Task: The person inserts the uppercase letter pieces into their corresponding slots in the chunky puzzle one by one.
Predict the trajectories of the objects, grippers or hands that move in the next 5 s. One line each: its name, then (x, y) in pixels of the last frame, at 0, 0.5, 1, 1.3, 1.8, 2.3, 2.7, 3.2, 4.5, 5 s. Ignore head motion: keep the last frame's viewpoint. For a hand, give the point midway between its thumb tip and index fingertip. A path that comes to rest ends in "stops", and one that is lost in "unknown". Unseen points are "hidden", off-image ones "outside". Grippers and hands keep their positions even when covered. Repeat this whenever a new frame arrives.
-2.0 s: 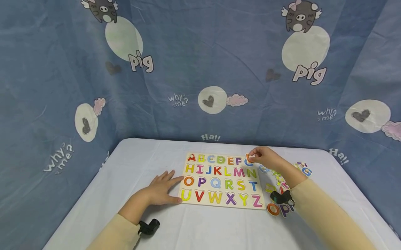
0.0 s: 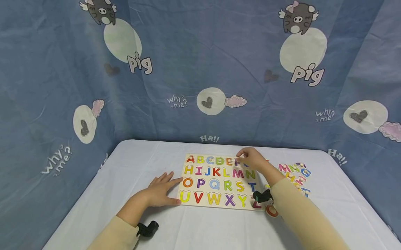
purple letter F piece: (300, 165) (300, 165) (300, 165) (300, 165) (300, 165) (300, 166) (299, 165) (302, 160) (250, 159) (239, 162)
right hand: (231, 158) (253, 158) (281, 159) (291, 160) (296, 162) (295, 166) (295, 167) (296, 162) (243, 159) (233, 161)

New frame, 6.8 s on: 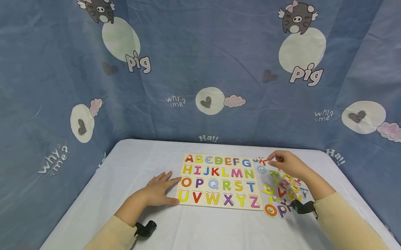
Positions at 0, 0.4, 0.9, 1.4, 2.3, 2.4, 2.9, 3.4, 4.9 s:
blue letter G piece: (304, 172) (304, 172) (304, 172) (304, 172) (305, 171) (304, 171) (294, 165) (268, 160) (246, 162)
right hand: (261, 162) (279, 166) (295, 169) (299, 172) (298, 171) (298, 170) (285, 165) (260, 160) (243, 159)

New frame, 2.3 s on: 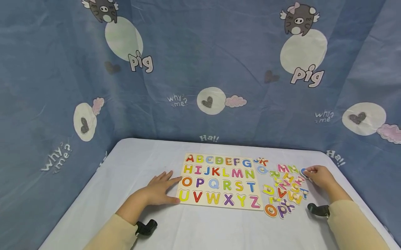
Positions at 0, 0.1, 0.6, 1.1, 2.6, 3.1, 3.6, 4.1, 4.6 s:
blue letter G piece: (305, 172) (305, 171) (294, 166) (268, 160) (247, 162) stops
right hand: (298, 172) (298, 171) (285, 166) (261, 160) (243, 159) (260, 164) (277, 171) (282, 176) (282, 177)

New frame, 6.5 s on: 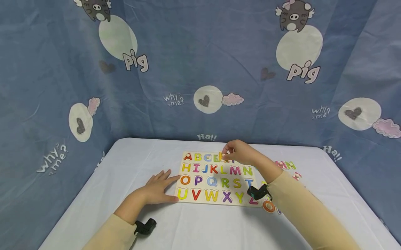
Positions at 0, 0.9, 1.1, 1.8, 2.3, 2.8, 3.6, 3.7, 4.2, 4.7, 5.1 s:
yellow letter H piece: (223, 156) (187, 165) stops
right hand: (217, 157) (184, 164) (182, 165) (180, 167) (184, 164) (202, 168) (257, 174) (264, 176) (284, 174) (290, 174) (289, 175)

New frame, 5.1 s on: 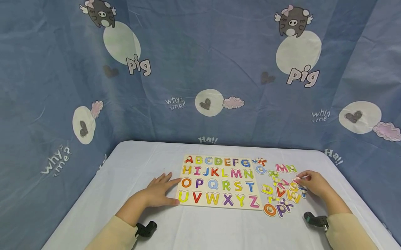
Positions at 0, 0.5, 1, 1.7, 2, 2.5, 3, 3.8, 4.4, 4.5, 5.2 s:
pink letter I piece: (298, 179) (298, 179) (299, 177) (279, 165) (262, 162) (225, 163) (199, 168) stops
right hand: (290, 178) (290, 179) (291, 176) (270, 166) (255, 162) (217, 164) (194, 167) (190, 170) (202, 162) (207, 161) (244, 156)

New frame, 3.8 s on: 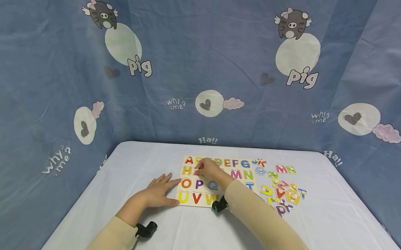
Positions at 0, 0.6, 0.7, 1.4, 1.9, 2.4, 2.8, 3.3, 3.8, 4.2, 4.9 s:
blue letter J piece: (255, 162) (255, 162) (255, 162) (255, 162) (255, 162) (256, 162) (256, 161) (247, 161) (225, 166) (210, 172) (207, 172)
right hand: (190, 171) (203, 163) (207, 162) (244, 157) (251, 159) (250, 161) (250, 160) (239, 160) (219, 165) (206, 170) (200, 172)

